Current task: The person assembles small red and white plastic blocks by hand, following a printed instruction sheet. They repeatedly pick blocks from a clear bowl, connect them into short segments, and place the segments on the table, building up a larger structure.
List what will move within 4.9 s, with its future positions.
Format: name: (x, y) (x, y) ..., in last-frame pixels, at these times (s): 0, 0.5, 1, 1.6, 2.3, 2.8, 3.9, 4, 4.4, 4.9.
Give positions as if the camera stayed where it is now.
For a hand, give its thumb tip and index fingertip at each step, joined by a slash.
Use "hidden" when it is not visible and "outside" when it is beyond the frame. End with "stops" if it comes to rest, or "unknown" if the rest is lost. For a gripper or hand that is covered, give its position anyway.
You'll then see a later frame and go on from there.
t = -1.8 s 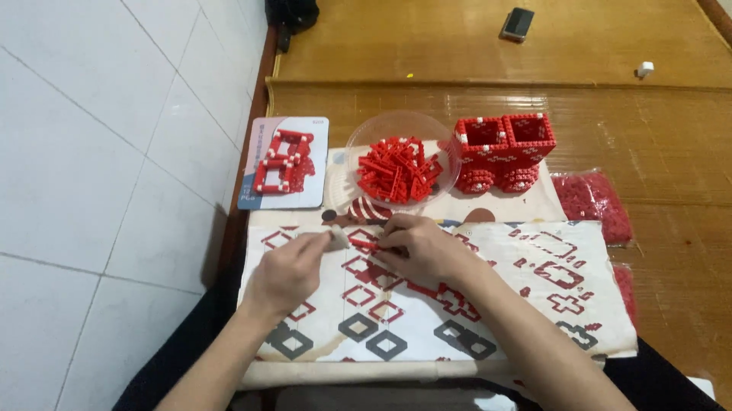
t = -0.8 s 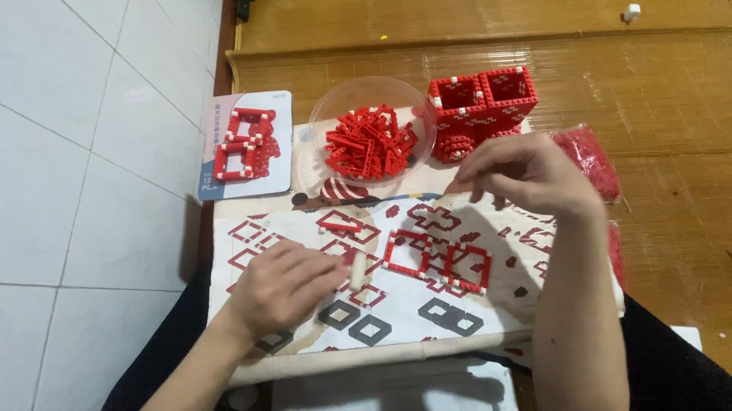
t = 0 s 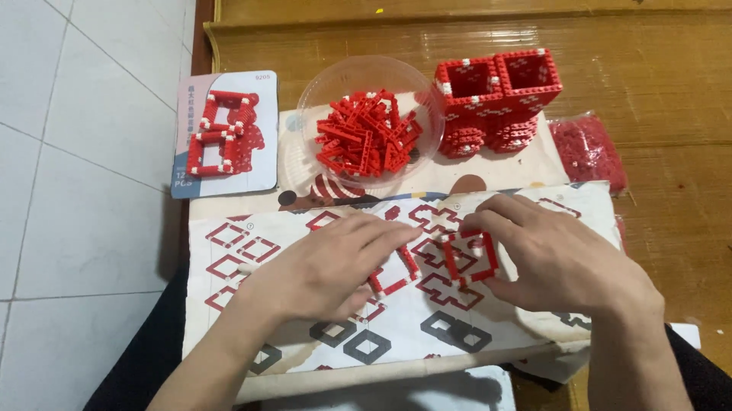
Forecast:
red and white square block frame: (391, 268) (375, 238) (365, 236) (368, 251) (356, 252) (351, 234) stops
second red and white square block frame: (470, 256) (431, 228) (431, 239) (441, 252) (453, 270) (443, 243) (436, 247) (437, 248) (439, 252) (444, 247)
left hand: (363, 293)/(414, 232) (375, 268)/(385, 199) (377, 263)/(360, 206) (377, 288)/(356, 235) (357, 309)/(333, 229) (327, 229)/(339, 222) (318, 230)/(338, 225) (318, 229)/(338, 229) (326, 228)/(345, 218) (320, 229)/(341, 227)
right hand: (484, 282)/(466, 232) (444, 255)/(434, 203) (442, 273)/(452, 220) (454, 281)/(494, 206) (494, 325)/(496, 176) (471, 205)/(406, 200) (452, 211)/(390, 218) (452, 212)/(390, 217) (455, 212)/(390, 219) (460, 215)/(395, 215)

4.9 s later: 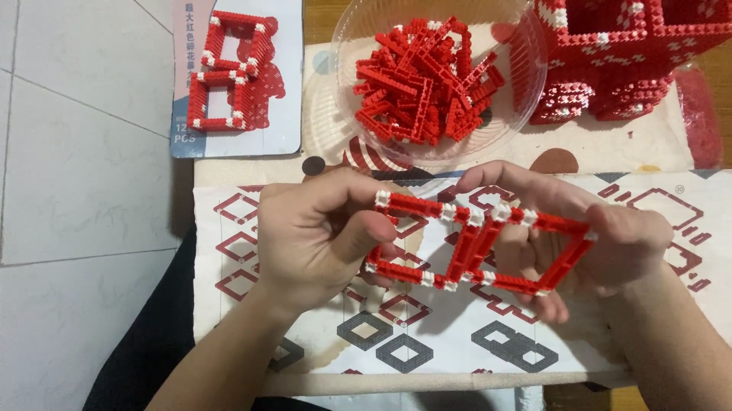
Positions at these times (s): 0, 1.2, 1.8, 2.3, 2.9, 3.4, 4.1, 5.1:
red and white square block frame: (424, 241) (501, 321) (485, 330) (485, 328) (503, 226) (473, 344) hidden outside
second red and white square block frame: (530, 249) (457, 247) stops
short red block strip: hidden (372, 218) (372, 218) (372, 218) (372, 218) (364, 225) (376, 239) (376, 239)
left hand: (379, 233)/(398, 219) (462, 325)/(461, 316) (468, 315)/(451, 326) (460, 323)/(471, 310) (370, 231)/(390, 206) (362, 238)/(367, 220) unknown
right hand: (597, 223)/(466, 201) (509, 277)/(500, 253) (504, 260)/(510, 244) (502, 277)/(494, 261) (503, 209)/(518, 189) (495, 319)/(502, 314) outside outside

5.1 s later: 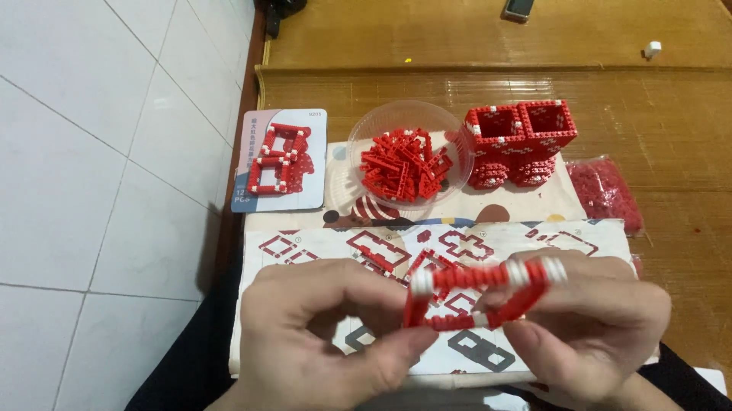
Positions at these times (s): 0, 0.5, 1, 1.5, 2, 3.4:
red and white square block frame: (480, 295) (497, 405) (505, 365) (497, 345) (456, 282) (443, 130)
left hand: (437, 333)/(421, 313) outside/(443, 385) outside/(487, 372) outside/(497, 366) (443, 272)/(462, 265) (436, 125)/(443, 121)
right hand: (509, 316)/(496, 298) (601, 385)/(546, 313) (542, 370)/(527, 359) (535, 350)/(509, 324) (469, 266)/(474, 255) (450, 123)/(455, 125)

